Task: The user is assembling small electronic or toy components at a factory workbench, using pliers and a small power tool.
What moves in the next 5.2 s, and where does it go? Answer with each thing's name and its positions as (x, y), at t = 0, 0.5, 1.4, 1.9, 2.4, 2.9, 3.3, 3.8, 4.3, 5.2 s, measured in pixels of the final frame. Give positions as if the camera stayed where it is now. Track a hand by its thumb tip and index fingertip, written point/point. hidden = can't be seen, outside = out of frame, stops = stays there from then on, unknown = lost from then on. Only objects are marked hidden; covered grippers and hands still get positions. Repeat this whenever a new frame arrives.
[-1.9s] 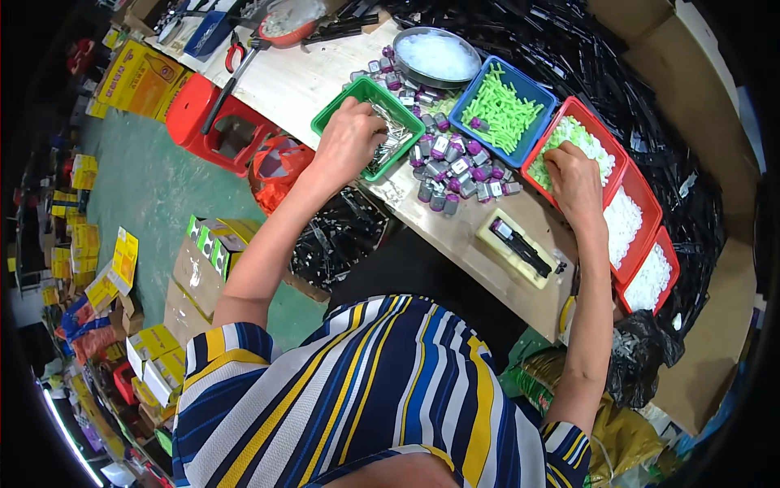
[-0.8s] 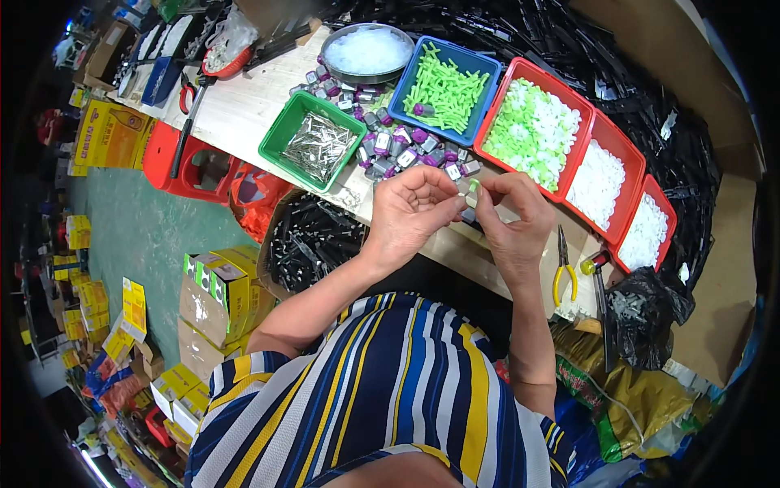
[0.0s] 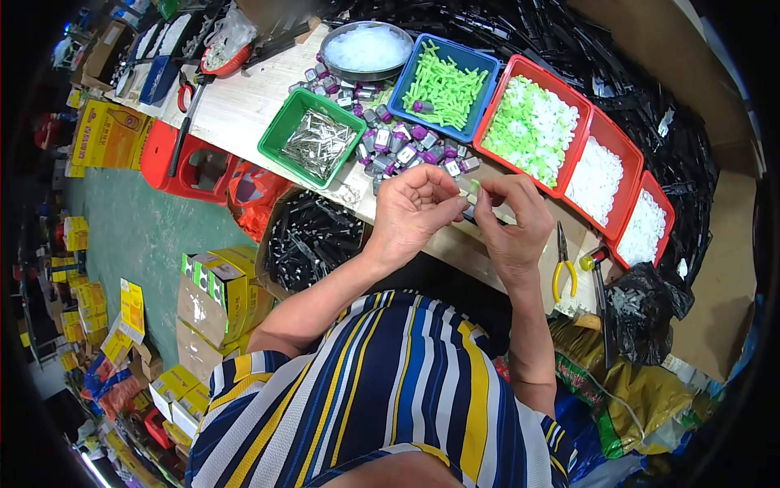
small green plastic gear: (474, 187) (467, 197) (481, 221) (486, 220) (484, 218) (486, 216) hidden hidden hidden hidden
small metal pin: (467, 195) (465, 198) (482, 226) (485, 223) hidden hidden hidden hidden hidden hidden
left hand: (462, 200)/(457, 189) (458, 197)/(451, 187) (472, 232)/(474, 207) (468, 247)/(479, 226) (468, 246)/(483, 226) (469, 246)/(480, 225) (469, 244)/(480, 226) (417, 193)/(421, 170) (331, 146)/(328, 140) (311, 136)/(306, 135)
right hand: (483, 193)/(487, 187) (474, 198)/(480, 191) (489, 225)/(492, 218) (494, 225)/(496, 219) (495, 223)/(495, 217) (496, 225)/(495, 217) (499, 226)/(501, 218) (584, 187)/(586, 178) (587, 181)/(592, 179) (585, 193)/(588, 192)

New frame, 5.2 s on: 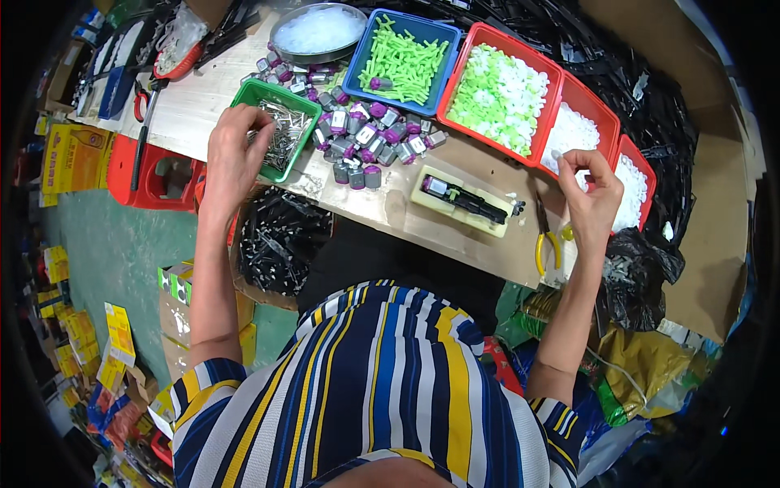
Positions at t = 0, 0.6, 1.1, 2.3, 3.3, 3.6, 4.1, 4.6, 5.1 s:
small white plastic gear: (557, 156) (463, 189) (460, 189) (460, 207) (463, 200) (462, 201) hidden hidden hidden
small metal pin: hidden (455, 197) (452, 195) (459, 212) hidden hidden hidden hidden hidden
left hand: (268, 127)/(263, 126) (446, 206)/(436, 202) (444, 206)/(433, 203) (454, 221)/(460, 189) (439, 228)/(459, 208) (442, 226)/(459, 207) (444, 225)/(460, 208) (438, 219)/(453, 205) (442, 221)/(453, 207)
right hand: (563, 161)/(566, 161) (470, 201)/(474, 196) (468, 200)/(472, 195) (470, 216)/(472, 208) (473, 207)/(473, 201) (474, 209)/(474, 202) (476, 214)/(472, 198) (473, 207)/(465, 193) (564, 193)/(565, 182)

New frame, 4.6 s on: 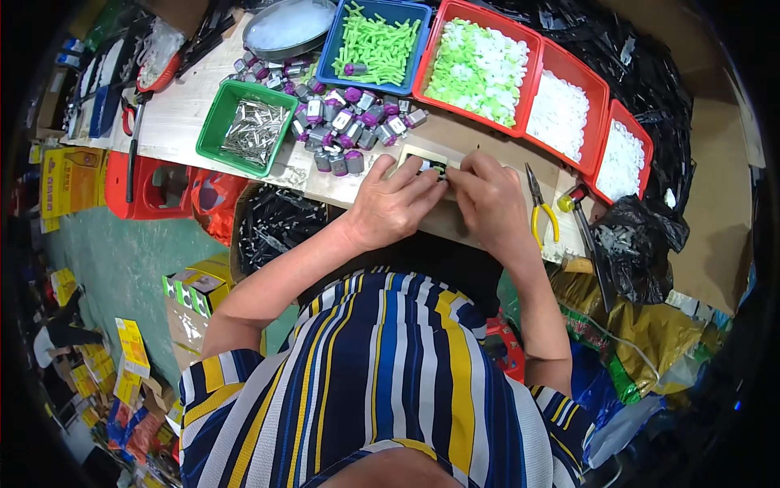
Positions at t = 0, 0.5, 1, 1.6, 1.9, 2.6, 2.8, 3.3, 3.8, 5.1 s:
small white plastic gear: hidden hidden hidden hidden (615, 166) (469, 154) (453, 159) (455, 162) (449, 172) (450, 191)
small metal pin: hidden hidden hidden hidden hidden hidden (438, 172) (443, 174) (443, 176) (450, 195)
left hand: (426, 201)/(440, 184) (431, 202)/(440, 187) (320, 129)/(316, 115) (264, 124)/(263, 121) (258, 126)/(253, 123) (422, 176)/(413, 172) (428, 182)/(420, 174) (431, 184)/(424, 178) (431, 181)/(420, 177) (442, 206)/(449, 175)
right hand: (461, 185)/(451, 171) (555, 164)/(556, 152) (604, 174)/(608, 169) (618, 168)/(618, 170) (611, 166)/(611, 168) (479, 164)/(489, 160) (463, 172)/(472, 164) (467, 171)/(474, 164) (455, 180)/(461, 169) (461, 204)/(461, 195)

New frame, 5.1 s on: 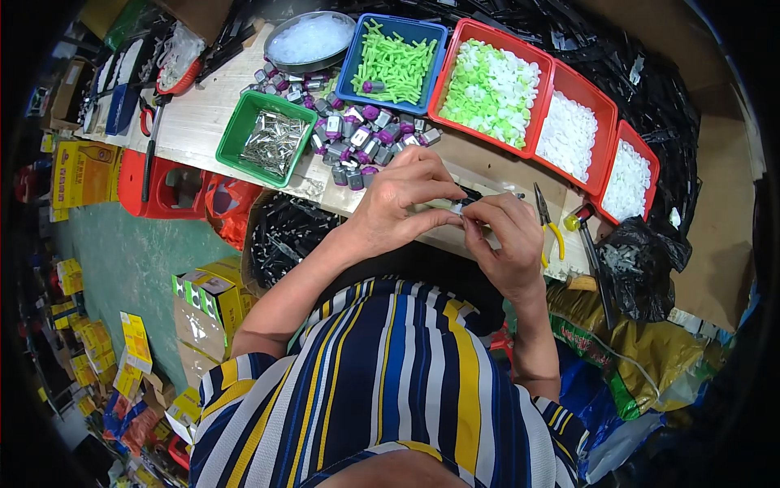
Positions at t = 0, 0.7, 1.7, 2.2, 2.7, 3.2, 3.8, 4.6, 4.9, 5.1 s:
left hand: (451, 222)/(458, 193) (443, 221)/(452, 188) (445, 223)/(460, 203) (442, 224)/(458, 201) (447, 226)/(460, 208) (439, 229)/(455, 209) (445, 218)/(453, 205) (455, 218)/(467, 195) (391, 86)/(387, 75) (378, 48)/(372, 36)
right hand: (469, 221)/(469, 213) (478, 209)/(478, 201) (488, 198)/(484, 187) (484, 209)/(471, 191) (485, 202)/(474, 187) (481, 208)/(467, 193) (596, 215)/(594, 203) (615, 263)/(619, 261) (626, 255)/(630, 255) (625, 255)/(628, 253)

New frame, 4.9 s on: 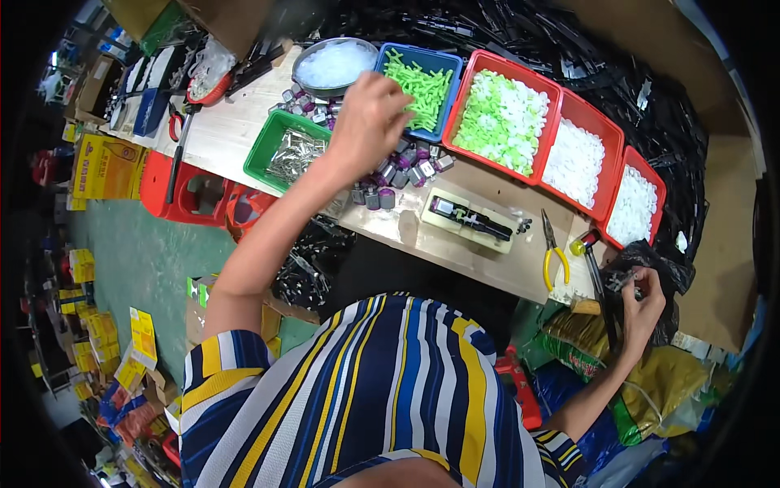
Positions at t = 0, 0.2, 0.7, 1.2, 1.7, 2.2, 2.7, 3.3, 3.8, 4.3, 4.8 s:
gray plastic pump tube: (635, 277) (623, 277) (614, 264) (602, 256) (596, 251) (587, 240) (532, 197) (483, 186) (458, 202) (473, 205) (493, 228)
green plastic piston rod: hidden hidden hidden (401, 55) (400, 55) (397, 79) (392, 115) (436, 178) (434, 201) (453, 199) (472, 217)
left hand: (411, 114)/(408, 104) (400, 77)/(394, 65) (398, 78)/(400, 68) (397, 74)/(396, 67) (390, 59)/(392, 54) (340, 67)/(348, 64) (385, 103)/(389, 92) (427, 169)/(431, 158) (448, 190)/(452, 181) (454, 195)/(460, 185) (467, 219)/(475, 204)
right hand: (631, 281)/(636, 280) (631, 281)/(634, 278) (611, 266)/(617, 262) (598, 264)/(604, 256) (590, 260)/(601, 243) (586, 246)/(592, 234) (532, 203)/(538, 185) (480, 195)/(487, 178) (479, 212)/(480, 201) (482, 225)/(488, 201) (503, 248)/(512, 226)

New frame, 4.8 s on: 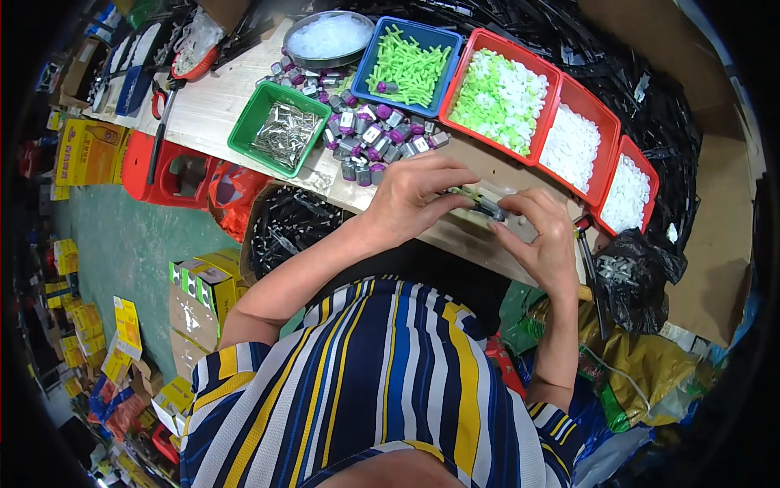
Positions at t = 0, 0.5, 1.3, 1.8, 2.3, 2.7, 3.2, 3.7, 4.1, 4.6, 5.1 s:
long black plastic housing cover: hidden hidden hidden hidden hidden hidden hidden (586, 153) (493, 178) (471, 198) (465, 197)
left hand: (461, 197)/(470, 181) (454, 221)/(462, 204) (450, 221)/(464, 205) (457, 219)/(471, 198) (466, 207)/(476, 193) (463, 207)/(469, 194) (455, 205)/(467, 188) (478, 160)/(481, 140) (465, 159)/(472, 165) (410, 165)/(408, 134) (409, 172)/(411, 147)
right hand: (498, 229)/(508, 206) (507, 230)/(515, 211) (498, 227)/(506, 207) (501, 225)/(508, 207) (502, 224)/(506, 211) (529, 217)/(533, 197) (656, 152)/(651, 140) (597, 171)/(609, 158) (503, 206)/(517, 179) (483, 215)/(491, 192) (475, 211)/(481, 190)

